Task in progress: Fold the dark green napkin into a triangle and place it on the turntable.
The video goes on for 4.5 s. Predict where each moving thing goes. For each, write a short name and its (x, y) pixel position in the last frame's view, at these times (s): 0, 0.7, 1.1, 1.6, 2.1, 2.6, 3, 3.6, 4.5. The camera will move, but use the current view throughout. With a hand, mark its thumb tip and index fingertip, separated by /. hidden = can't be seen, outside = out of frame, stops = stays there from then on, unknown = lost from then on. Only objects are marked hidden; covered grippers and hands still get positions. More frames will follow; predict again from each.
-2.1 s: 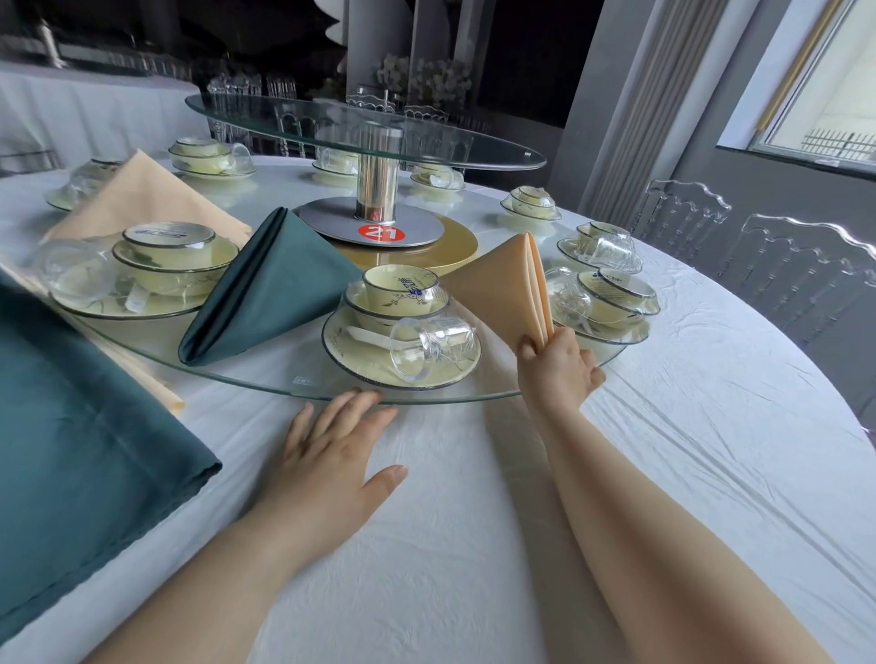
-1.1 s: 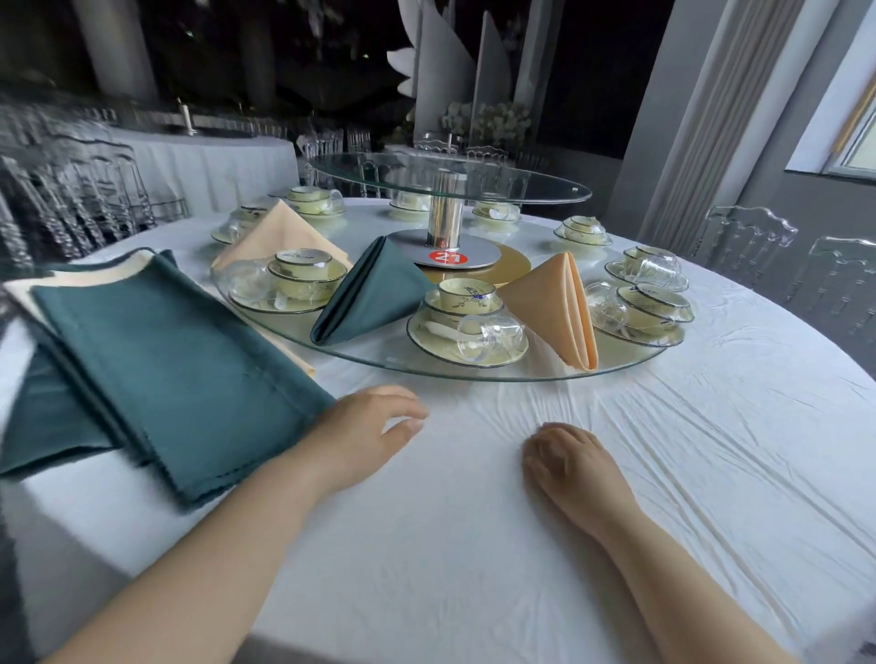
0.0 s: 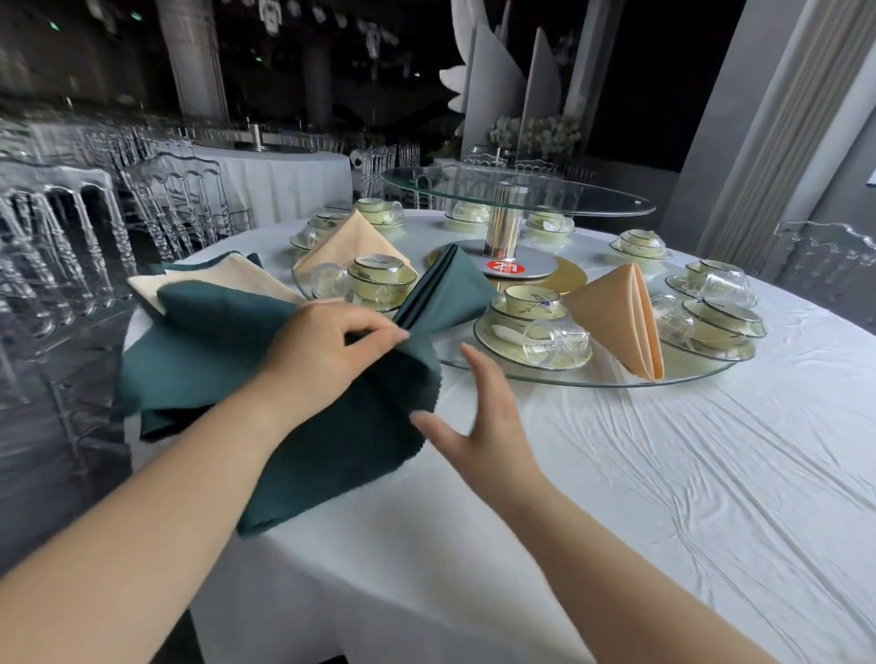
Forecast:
dark green napkin: (315, 418) (524, 375) (654, 404) (536, 448) (532, 470) (551, 479) (546, 467) (538, 472) (557, 560)
left hand: (394, 328)/(407, 329) (471, 82)/(466, 116) outside (511, 285)/(474, 283) (503, 358)/(484, 331) (378, 505)/(361, 422) (352, 434)/(356, 426) (374, 382)/(376, 359) outside
right hand: (403, 408)/(447, 342) (661, 350)/(658, 351) outside (647, 339)/(678, 365) (650, 345)/(659, 344) (739, 528)/(770, 498) (818, 521)/(807, 492) (754, 444)/(754, 410) outside

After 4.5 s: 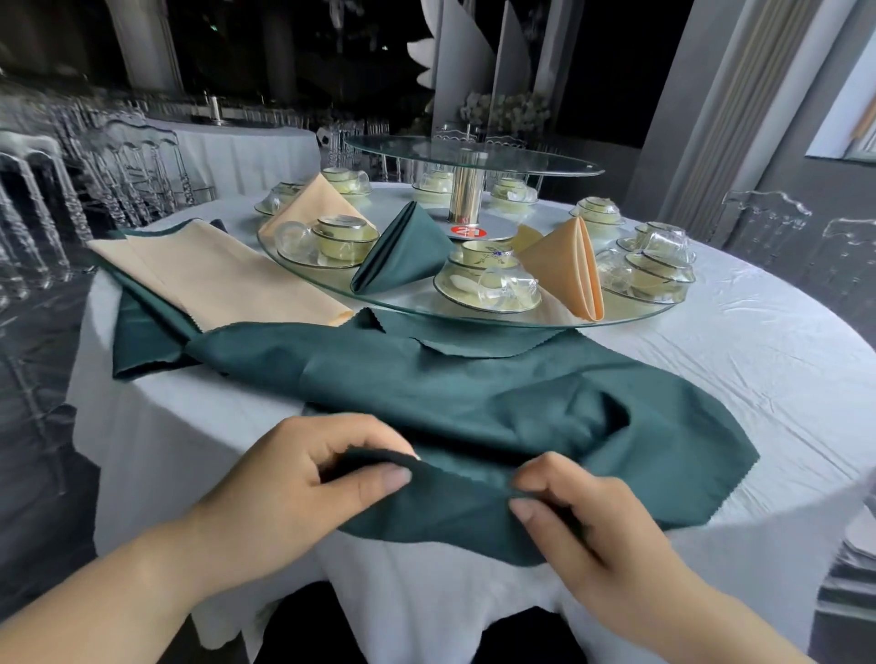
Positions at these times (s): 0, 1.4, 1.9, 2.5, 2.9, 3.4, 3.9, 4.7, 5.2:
dark green napkin: (479, 418) (477, 385) (480, 360) (468, 360) (464, 354) (475, 318) (450, 333) (471, 337) (477, 337)
left hand: (414, 503)/(438, 480) (475, 221)/(474, 232) (456, 250)/(460, 250) (402, 329)/(397, 334) (404, 308)/(399, 316) (348, 354)/(355, 354) (310, 287)/(302, 273) (449, 399)/(445, 410) (469, 401)/(462, 418)
right hand: (497, 511)/(511, 508) (554, 352)/(550, 338) (551, 277)/(550, 281) (538, 271)/(541, 276) (538, 259)/(541, 268) (557, 207)/(562, 214) (528, 217)/(527, 223) (700, 391)/(709, 397) (733, 437)/(724, 428)

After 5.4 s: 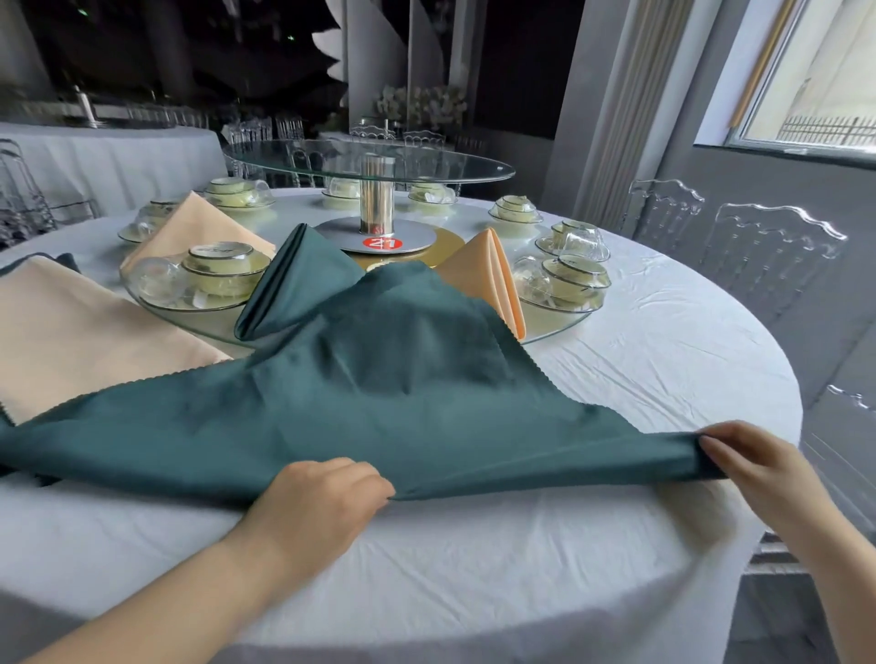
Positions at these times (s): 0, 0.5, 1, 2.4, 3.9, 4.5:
dark green napkin: (390, 397) (409, 432) (409, 436) (415, 422) (413, 414) (398, 436)
left hand: (373, 499)/(366, 518) (339, 374)/(327, 340) (346, 355)/(325, 379) (351, 307)/(342, 309) (408, 507)/(417, 411) (386, 517)/(374, 544)
right hand: (695, 445)/(681, 460) (616, 454)/(644, 460) (601, 446)/(617, 433) (590, 398)/(591, 388) (712, 453)/(701, 415) (762, 471)/(748, 478)

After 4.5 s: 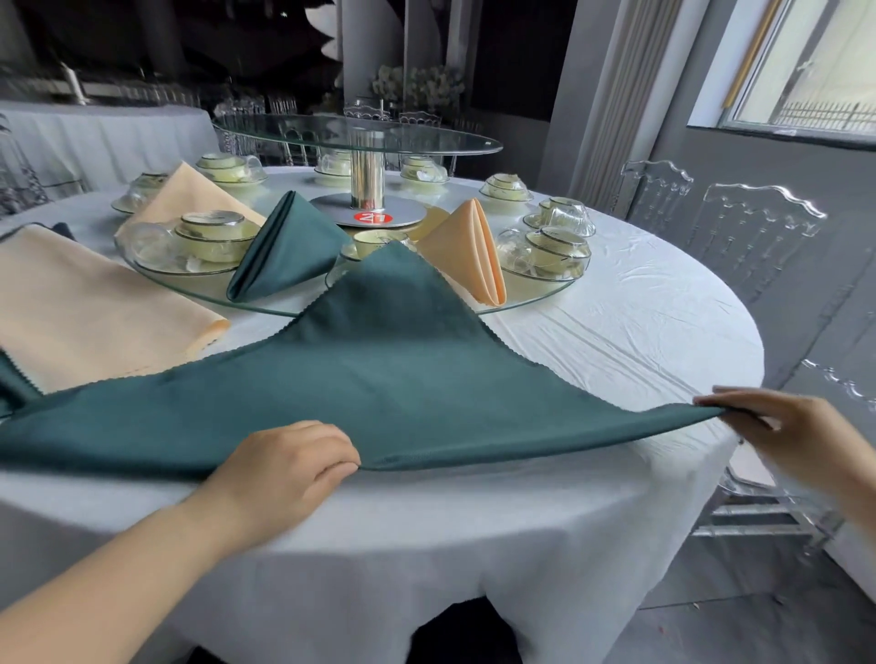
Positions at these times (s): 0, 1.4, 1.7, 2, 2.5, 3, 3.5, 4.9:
dark green napkin: (376, 376) (353, 405) (357, 408) (354, 404) (370, 406) (373, 423) (361, 412) (398, 402)
left hand: (363, 440)/(354, 468) (422, 436)/(434, 420) (428, 455)/(422, 470) (423, 452)/(413, 483) (420, 491)/(451, 401) (323, 510)/(339, 483) outside/(40, 426) (412, 255)/(419, 240)
right hand: (709, 411)/(689, 410) (432, 282)/(455, 288) (430, 279)/(446, 290) (458, 331)/(450, 321) (554, 370)/(560, 363) (554, 381)/(550, 385) (421, 399)/(425, 366) (431, 385)/(429, 364)

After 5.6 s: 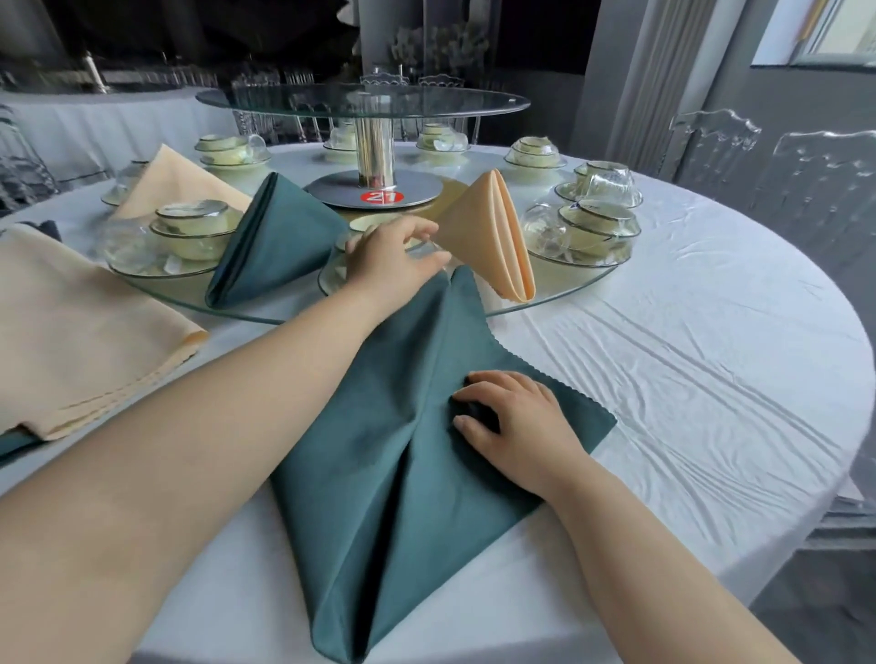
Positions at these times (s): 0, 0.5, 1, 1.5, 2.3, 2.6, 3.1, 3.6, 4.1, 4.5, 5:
dark green napkin: (418, 438) (400, 444) (392, 456) (413, 435) (314, 520) (299, 523) (335, 511) (346, 508) (340, 507) (338, 517) (329, 523)
left hand: (443, 247)/(434, 224) (311, 643)/(308, 554) (343, 590)/(353, 546) (222, 499)/(299, 442) (73, 579)/(183, 487) (229, 615)/(306, 418) (323, 485)/(334, 411) (328, 378)/(345, 381) (322, 394)/(335, 344) (352, 473)/(351, 408) (335, 464)/(345, 414)
right hand: (448, 408)/(440, 379) (462, 384)/(472, 395) (423, 359)/(427, 375) (425, 343)/(415, 329) (305, 394)/(308, 391) (327, 378)/(302, 380) (325, 335)/(343, 335) (360, 387)/(360, 390) (341, 396)/(357, 394) (371, 430)/(353, 409) (354, 442)/(335, 410)

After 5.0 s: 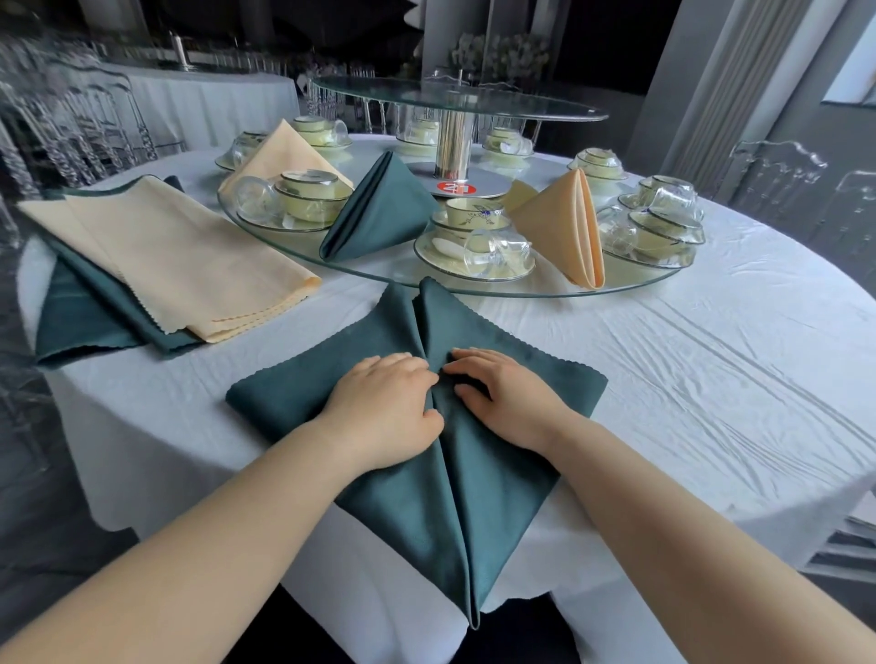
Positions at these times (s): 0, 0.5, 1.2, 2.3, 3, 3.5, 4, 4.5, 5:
dark green napkin: (438, 431) (448, 421) (441, 425) (441, 425) (467, 388) (478, 350) (418, 435) (423, 413) (426, 404)
left hand: (443, 388)/(446, 355) (450, 393)/(452, 348) (448, 366)/(437, 319) (397, 585)/(420, 468) (450, 387)/(450, 447) unknown
right hand: (452, 378)/(434, 353) (457, 395)/(428, 381) (506, 378)/(487, 373) (500, 436)/(462, 407) (560, 404)/(542, 394) (668, 12)/(695, 77) (474, 325)/(473, 336) (477, 293)/(478, 299) (558, 366)/(549, 354)

